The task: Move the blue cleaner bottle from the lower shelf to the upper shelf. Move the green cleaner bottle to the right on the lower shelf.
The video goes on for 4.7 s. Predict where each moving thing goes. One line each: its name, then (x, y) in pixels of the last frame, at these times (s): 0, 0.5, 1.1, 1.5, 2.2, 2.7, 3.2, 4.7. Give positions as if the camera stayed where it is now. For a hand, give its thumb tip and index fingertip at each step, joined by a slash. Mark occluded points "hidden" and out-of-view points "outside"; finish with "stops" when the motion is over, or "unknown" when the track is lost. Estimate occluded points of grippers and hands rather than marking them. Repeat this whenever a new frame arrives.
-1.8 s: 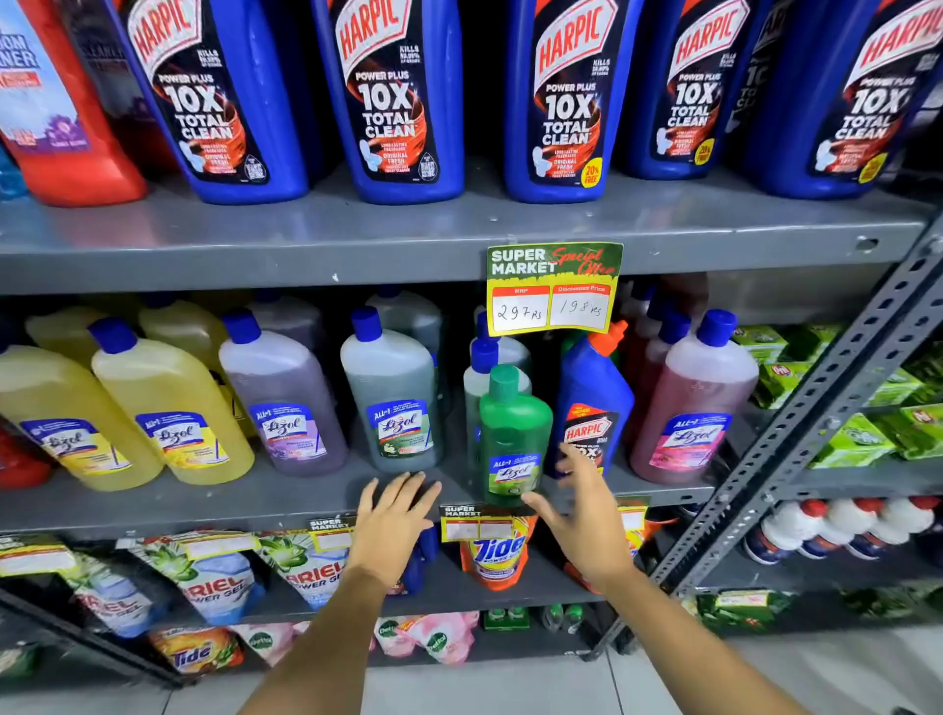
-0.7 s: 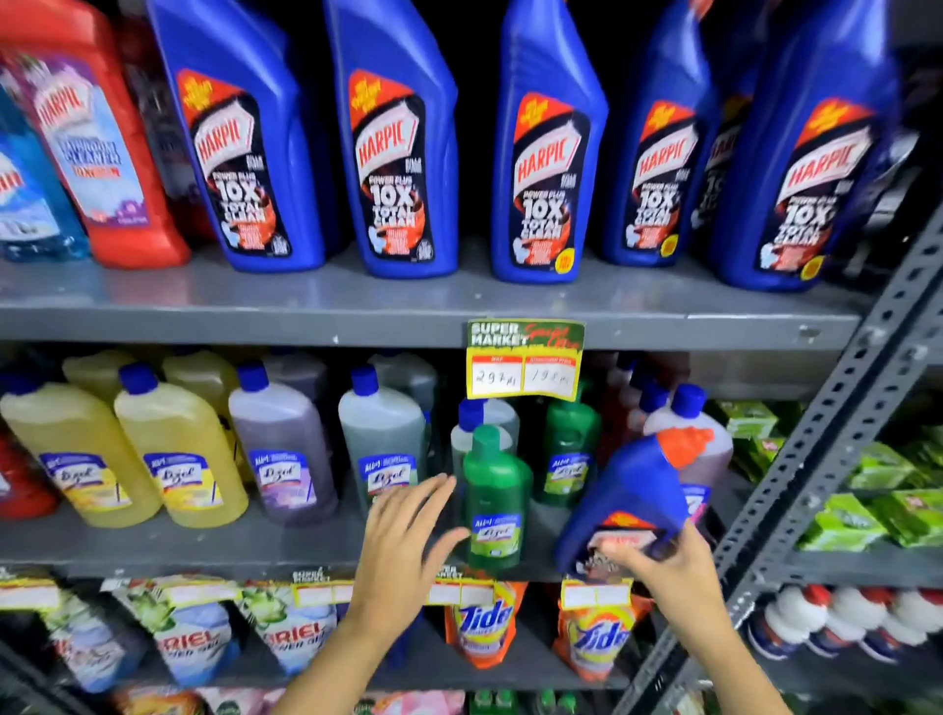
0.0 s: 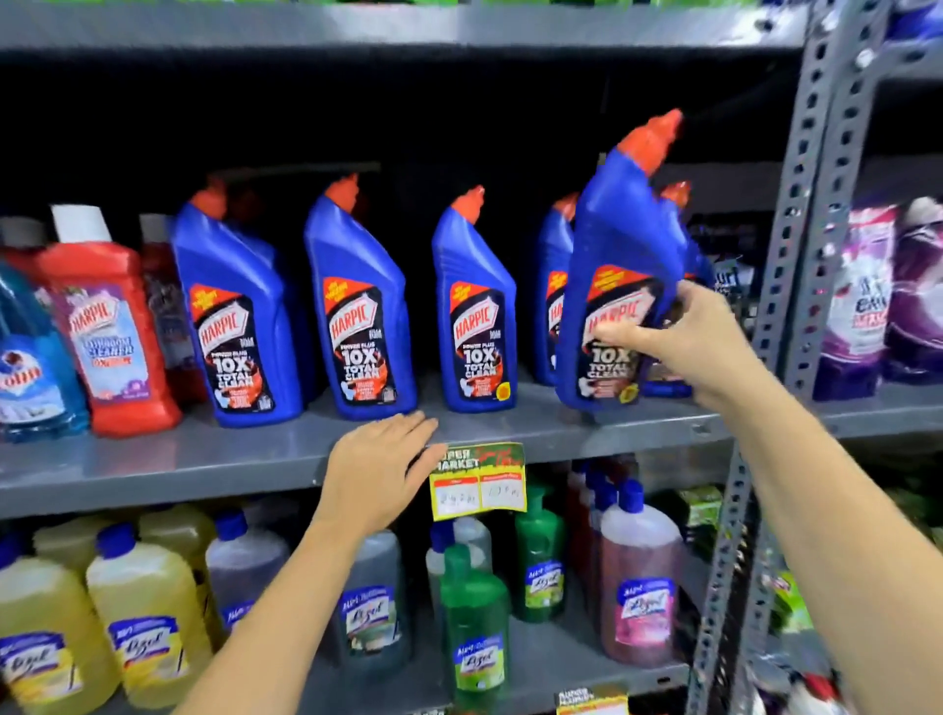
blue Harpic cleaner bottle: (619, 277) (572, 309) (572, 305) (571, 303) (571, 301) (569, 337) stops
green Lizol cleaner bottle: (473, 628) (473, 628) (473, 628) (473, 628) (473, 628) (473, 628) (472, 612) (546, 592)
left hand: (440, 440)/(426, 425) (437, 439)/(424, 422) (437, 440)/(424, 421) (437, 438)/(424, 421) (436, 439)/(423, 422) (405, 495)/(406, 454) (394, 710)/outside outside
right hand: (597, 338)/(616, 308) (549, 374)/(623, 319) (529, 382)/(619, 319) (532, 375)/(612, 315) (527, 379)/(612, 323) (587, 401)/(637, 373) (457, 650)/(508, 597) (513, 663)/(556, 621)

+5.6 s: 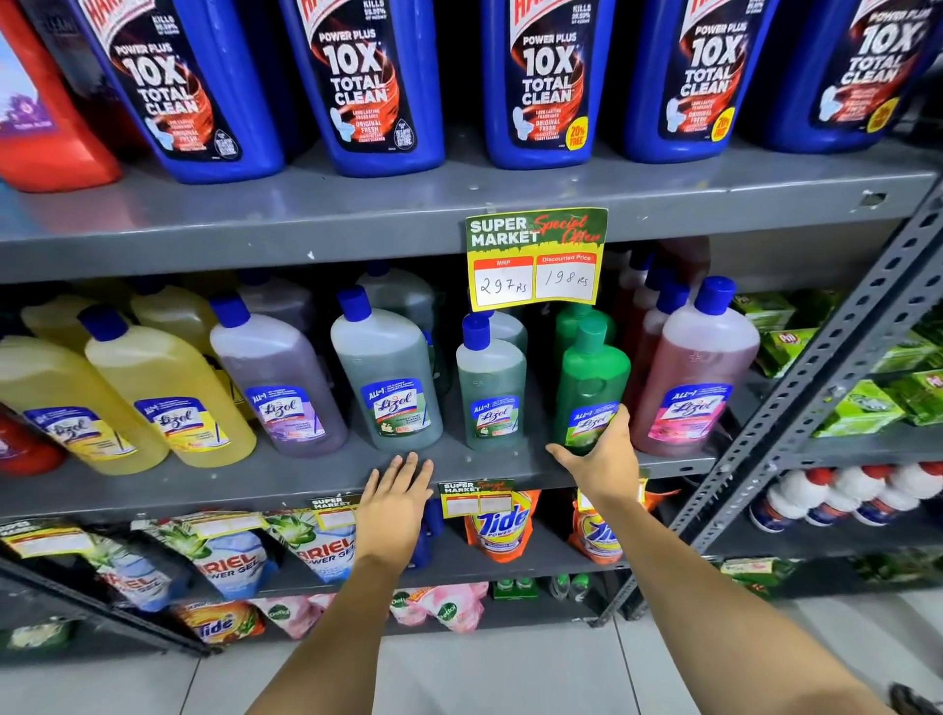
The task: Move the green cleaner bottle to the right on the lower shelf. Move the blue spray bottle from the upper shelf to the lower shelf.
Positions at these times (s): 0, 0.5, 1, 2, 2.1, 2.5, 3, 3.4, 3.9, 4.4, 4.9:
blue Colin spray bottle: outside outside outside outside outside outside outside outside (45, 427) (93, 422) outside
left hand: (423, 501)/(418, 488) (391, 462)/(386, 436) outside outside outside outside outside outside/(25, 475) (2, 509)/(37, 489) outside/(35, 487) outside/(0, 490)
right hand: (549, 447)/(599, 413) (486, 473)/(488, 438) outside outside outside outside outside outside (22, 452)/(87, 400) (77, 487)/(120, 433) outside

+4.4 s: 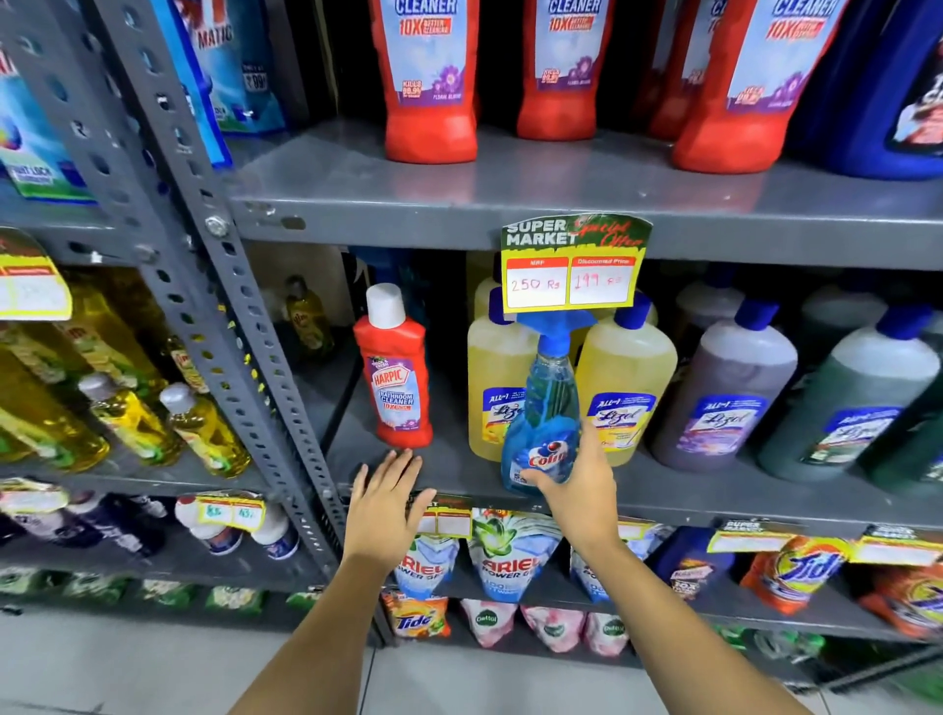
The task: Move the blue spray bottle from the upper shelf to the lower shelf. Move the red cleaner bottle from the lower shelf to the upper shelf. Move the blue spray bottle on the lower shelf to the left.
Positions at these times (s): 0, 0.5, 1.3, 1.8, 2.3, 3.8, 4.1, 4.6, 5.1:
red Harpic cleaner bottle: (393, 372) (393, 372) (394, 394) outside outside outside outside (571, 125) (571, 125)
left hand: (429, 484)/(417, 462) (407, 488)/(390, 461) (405, 514)/(382, 474) (441, 218)/(427, 141) (461, 218)/(432, 189) (458, 215)/(431, 189) (461, 216)/(432, 194) (409, 461)/(397, 433) (399, 497)/(383, 473)
right hand: (523, 473)/(562, 423) (425, 436)/(449, 391) (379, 423)/(403, 376) outside outside (568, 145)/(589, 92) (574, 142)/(620, 92) (697, 334)/(694, 333) (543, 462)/(563, 413)

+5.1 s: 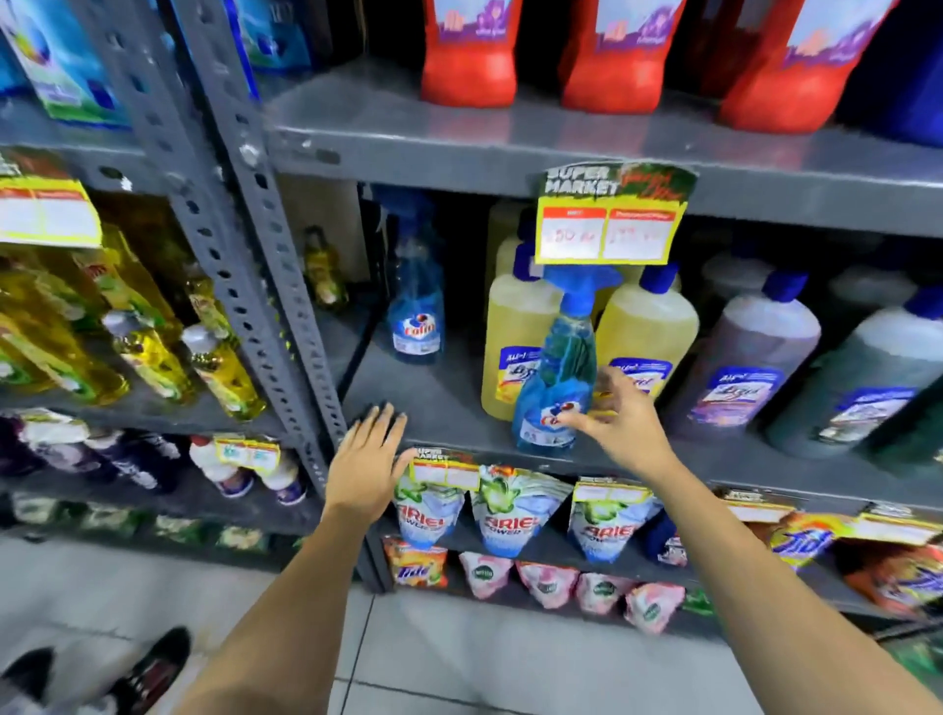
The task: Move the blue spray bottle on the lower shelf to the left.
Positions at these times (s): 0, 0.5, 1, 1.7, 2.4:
blue Colin spray bottle: (561, 366) (499, 351) (433, 330) (416, 315) (409, 315)
right hand: (556, 421)/(579, 375) (488, 408)/(523, 374) (430, 383)/(463, 355) (412, 365)/(436, 330) (404, 364)/(429, 323)

